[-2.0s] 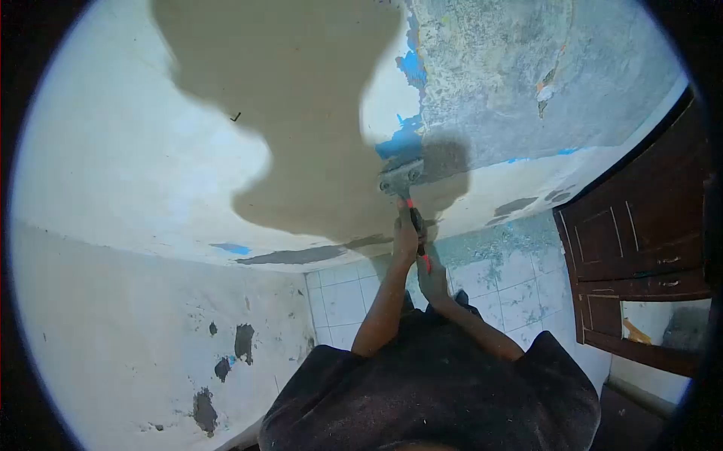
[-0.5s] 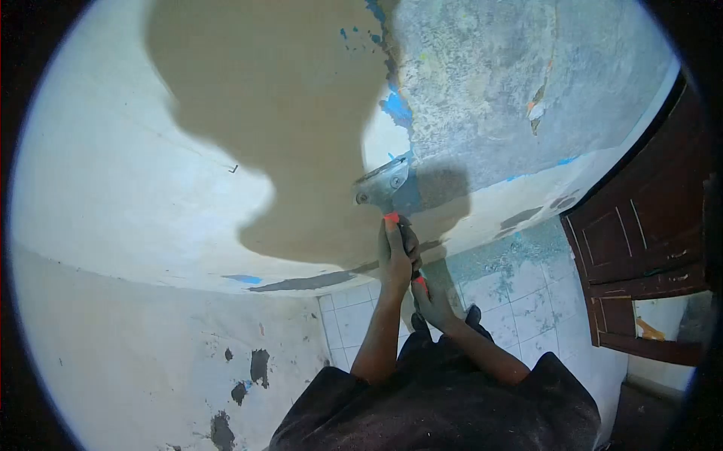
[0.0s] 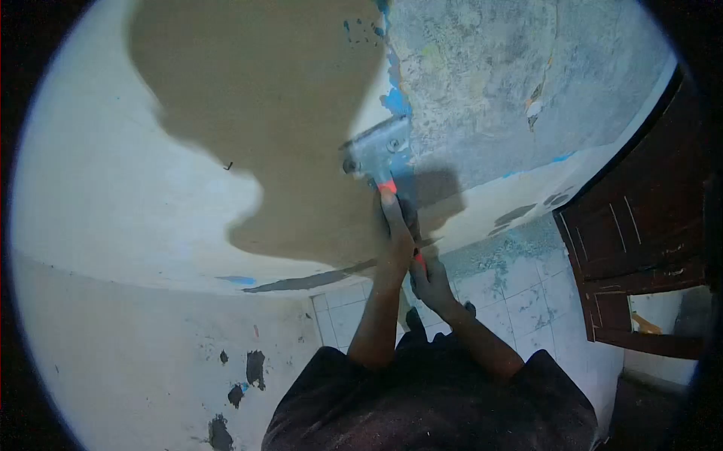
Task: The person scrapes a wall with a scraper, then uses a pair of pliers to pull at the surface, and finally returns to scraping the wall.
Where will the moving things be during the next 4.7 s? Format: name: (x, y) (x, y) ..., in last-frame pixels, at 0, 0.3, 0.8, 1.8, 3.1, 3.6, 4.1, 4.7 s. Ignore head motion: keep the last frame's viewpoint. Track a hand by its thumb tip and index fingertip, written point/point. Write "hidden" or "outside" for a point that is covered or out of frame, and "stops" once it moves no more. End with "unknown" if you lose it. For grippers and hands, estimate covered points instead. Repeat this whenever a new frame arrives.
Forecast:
metal wall scraper with black and orange handle: (387, 188) (403, 211) (393, 173) (404, 215) (403, 214) (401, 201) (395, 174) (394, 203)
left hand: (386, 196)/(408, 210) (401, 212)/(417, 228) (391, 182)/(414, 206) (399, 213)/(421, 225) (400, 207)/(417, 222) (401, 204)/(416, 221) (394, 188)/(413, 205) (389, 205)/(410, 231)
right hand: (412, 262)/(410, 268) (420, 278)/(417, 285) (417, 252)/(418, 252) (435, 276)/(438, 277) (419, 271)/(417, 285) (413, 271)/(414, 288) (415, 252)/(419, 273) (416, 271)/(418, 280)

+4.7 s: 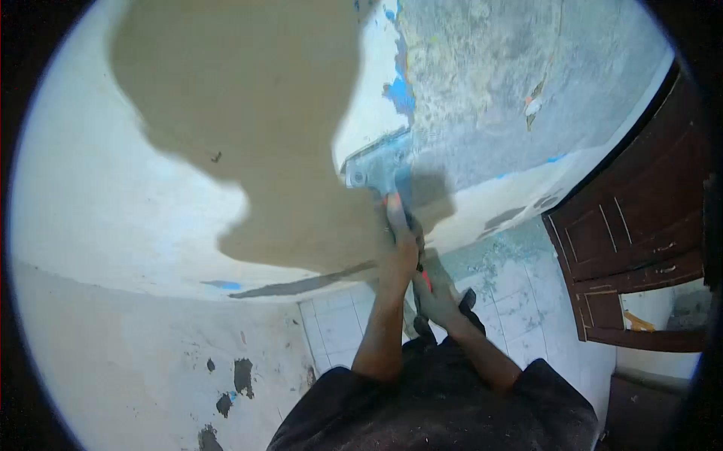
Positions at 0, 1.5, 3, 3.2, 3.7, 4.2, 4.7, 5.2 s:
metal wall scraper with black and orange handle: (392, 201) (400, 172) (368, 172) (373, 215) (364, 223) (354, 195) (369, 216) (378, 220)
left hand: (389, 201)/(410, 230) (399, 176)/(416, 203) (359, 181)/(384, 204) (365, 209)/(390, 229) (358, 222)/(377, 244) (350, 200)/(372, 211) (368, 219)/(385, 237) (376, 221)/(395, 239)
right hand: (415, 272)/(415, 282) (416, 261)/(413, 276) (390, 259)/(393, 273) (392, 280)/(395, 291) (376, 291)/(379, 305) (376, 267)/(382, 283) (389, 281)/(394, 300) (400, 289)/(398, 291)

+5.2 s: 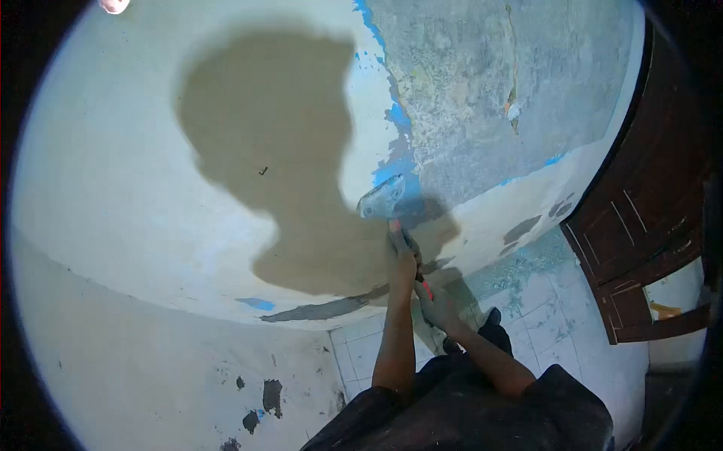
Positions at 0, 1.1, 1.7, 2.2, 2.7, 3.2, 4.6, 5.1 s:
metal wall scraper with black and orange handle: (394, 224) (408, 186) (411, 203) (400, 187) (398, 188) (410, 205) (396, 195) (400, 201)
left hand: (392, 224)/(410, 240) (399, 182)/(429, 202) (403, 195)/(428, 209) (387, 185)/(418, 198) (385, 190)/(414, 203) (400, 203)/(426, 219) (415, 275)/(417, 270) (421, 276)/(429, 277)
right hand: (417, 283)/(417, 289) (445, 252)/(449, 262) (453, 262)/(455, 255) (449, 250)/(453, 251) (441, 261)/(444, 259) (447, 269)/(455, 278) (393, 199)/(387, 207) (395, 202)/(393, 210)

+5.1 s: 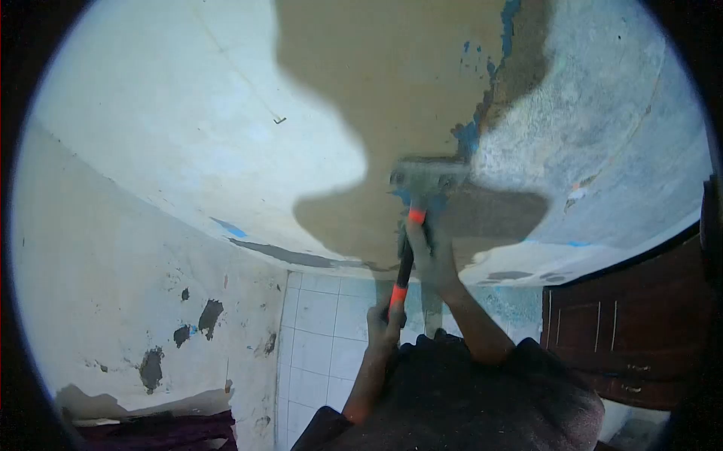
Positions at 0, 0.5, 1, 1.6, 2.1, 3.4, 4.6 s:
metal wall scraper with black and orange handle: (417, 216) (408, 229) (407, 220) (408, 223) (409, 214) (429, 197) (422, 176)
left hand: (399, 299)/(405, 299) (394, 311)/(400, 308) (391, 307)/(396, 315) (391, 308)/(389, 295) (400, 307)/(397, 290) (416, 298)/(417, 287) (413, 286)/(420, 283)
right hand: (412, 221)/(406, 226) (402, 235)/(400, 238) (403, 228)/(399, 230) (401, 230)/(396, 236) (407, 219)/(403, 227) (429, 209)/(417, 231) (413, 187)/(407, 203)

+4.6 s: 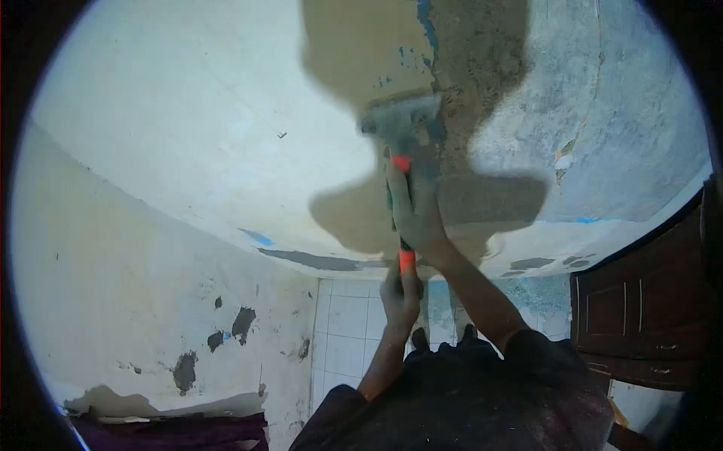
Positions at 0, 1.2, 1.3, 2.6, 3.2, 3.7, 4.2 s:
metal wall scraper with black and orange handle: (401, 165) (377, 128) (394, 162) (410, 175) (406, 202) (403, 188) (394, 188)
left hand: (406, 262)/(418, 262) (392, 253)/(404, 264) (403, 263)/(408, 259) (408, 276)/(421, 274) (404, 288)/(418, 293) (396, 282)/(407, 291) (389, 285)/(398, 298)
right hand: (390, 173)/(389, 189) (363, 145)/(368, 167) (380, 168)/(382, 192) (401, 176)/(397, 206) (397, 198)/(393, 222) (392, 188)/(388, 215) (384, 187)/(381, 215)

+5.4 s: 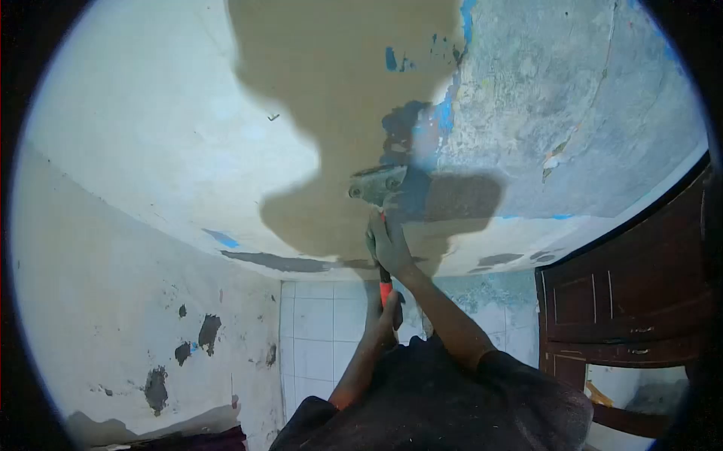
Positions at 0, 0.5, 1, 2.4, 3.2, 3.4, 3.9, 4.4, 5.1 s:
metal wall scraper with black and orange handle: (380, 216) (376, 215) (381, 209) (402, 228) (413, 226) (408, 243) (410, 257) (410, 255) (421, 243)
left hand: (392, 291)/(401, 300) (389, 279)/(392, 295) (394, 277)/(398, 293) (412, 279)/(407, 289) (420, 287)/(414, 298) (416, 296)/(411, 303) (423, 304)/(417, 310) (416, 303)/(408, 311) (420, 292)/(414, 301)
right hand: (374, 213)/(372, 235) (370, 210)/(365, 228) (375, 202)/(375, 226) (389, 226)/(392, 238) (401, 224)/(401, 235) (398, 239)/(400, 248) (401, 253)/(404, 265) (400, 250)/(402, 263) (408, 239)/(409, 249)

